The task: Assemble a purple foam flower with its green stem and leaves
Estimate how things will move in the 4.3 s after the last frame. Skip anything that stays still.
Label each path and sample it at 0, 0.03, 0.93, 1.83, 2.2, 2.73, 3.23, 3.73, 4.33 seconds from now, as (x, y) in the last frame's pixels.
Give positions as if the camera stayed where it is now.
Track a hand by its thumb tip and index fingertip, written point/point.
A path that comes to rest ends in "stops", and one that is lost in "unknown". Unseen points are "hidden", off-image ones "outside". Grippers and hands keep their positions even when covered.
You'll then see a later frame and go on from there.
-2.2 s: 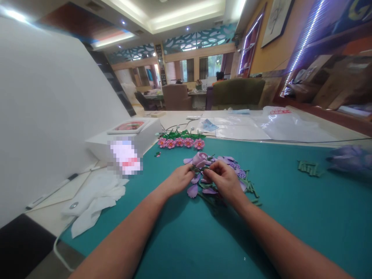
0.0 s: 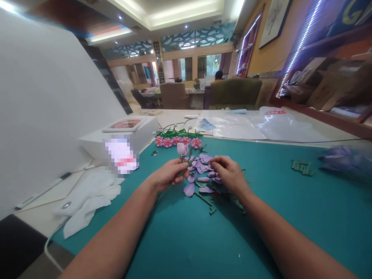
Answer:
green flower stem with pale purple bud: (184, 157) (185, 158) (191, 160) (188, 159) (190, 160) (191, 162) stops
left hand: (193, 164)/(187, 168) (193, 164)/(186, 168) (195, 171)/(190, 174) (190, 163)/(183, 163) (191, 164)/(189, 162) (192, 167)/(192, 166) stops
right hand: (212, 162)/(210, 163) (213, 163)/(210, 163) (204, 183)/(202, 185) (199, 175)/(199, 174) (199, 173)/(201, 177) (202, 171)/(199, 172) (202, 170)/(201, 174) stops

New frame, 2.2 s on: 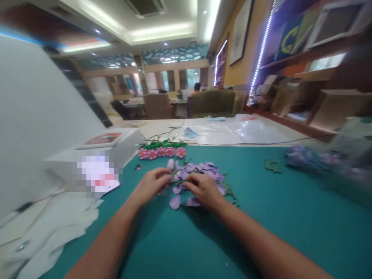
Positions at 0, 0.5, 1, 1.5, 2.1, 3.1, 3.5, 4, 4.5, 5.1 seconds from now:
left hand: (173, 177)/(172, 174) (174, 179)/(175, 178) (175, 182)/(178, 180) (176, 183)/(177, 180) (177, 181)/(177, 178) (175, 178)/(173, 175) stops
right hand: (182, 184)/(185, 188) (185, 182)/(182, 183) (185, 181)/(184, 185) (186, 182)/(185, 185) (185, 181)/(186, 186) (180, 192)/(181, 190) (175, 202)/(178, 206) stops

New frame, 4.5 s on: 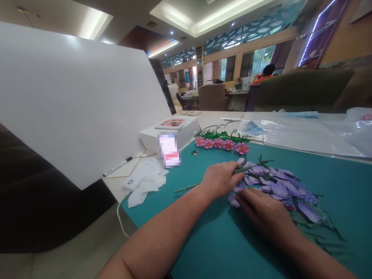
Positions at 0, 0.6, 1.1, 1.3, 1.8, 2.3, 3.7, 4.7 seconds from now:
green flower stem with pale purple bud: (241, 169) (240, 169) (240, 169) (239, 168) (236, 166) (240, 169) (246, 180) (227, 147)
left hand: (243, 175)/(239, 170) (243, 175)/(239, 169) (243, 176)/(239, 170) (242, 175)/(239, 168) (238, 173)/(235, 168) (240, 176)/(240, 172) (249, 186)/(251, 183) (226, 150)/(224, 157)
right hand: (239, 197)/(240, 204) (239, 197)/(242, 205) (238, 197)/(242, 204) (239, 196)/(242, 204) (248, 186)/(246, 187) (258, 178)/(257, 177) (276, 169)/(268, 164) (263, 175)/(255, 175)

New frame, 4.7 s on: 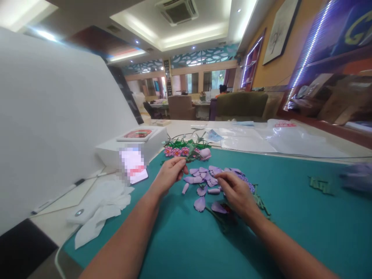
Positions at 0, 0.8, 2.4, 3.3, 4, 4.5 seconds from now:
green flower stem with pale purple bud: (189, 157) (172, 167) hidden (171, 170) (173, 170) (174, 168)
left hand: (188, 160)/(188, 167) (168, 174)/(169, 174) unknown
right hand: (218, 178)/(214, 179) (236, 171)/(229, 170) (259, 214)/(253, 210) (248, 225)/(240, 220) (249, 228)/(240, 222) (248, 220)/(240, 220)

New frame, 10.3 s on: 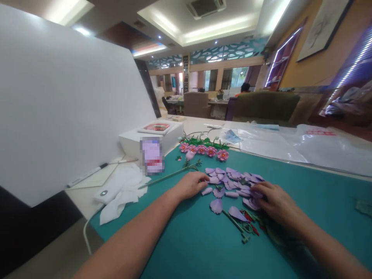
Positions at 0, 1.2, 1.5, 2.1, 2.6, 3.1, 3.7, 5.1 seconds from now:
small round purple flower center: hidden hidden hidden hidden (275, 196) (243, 188) (252, 194) (211, 167)
left hand: (207, 185)/(211, 183) (204, 182)/(210, 183) (199, 181)/(207, 185) (206, 180)/(210, 180) (209, 179)/(210, 181) (245, 185)/(245, 192) (251, 190)/(249, 192) (211, 169)/(213, 166)
right hand: (257, 196)/(249, 193) (258, 187)/(248, 187) (255, 188)/(246, 186) (283, 189)/(276, 188) (276, 200)/(276, 198) (263, 184)/(257, 180) (280, 180)/(271, 178) (260, 195)/(249, 191)

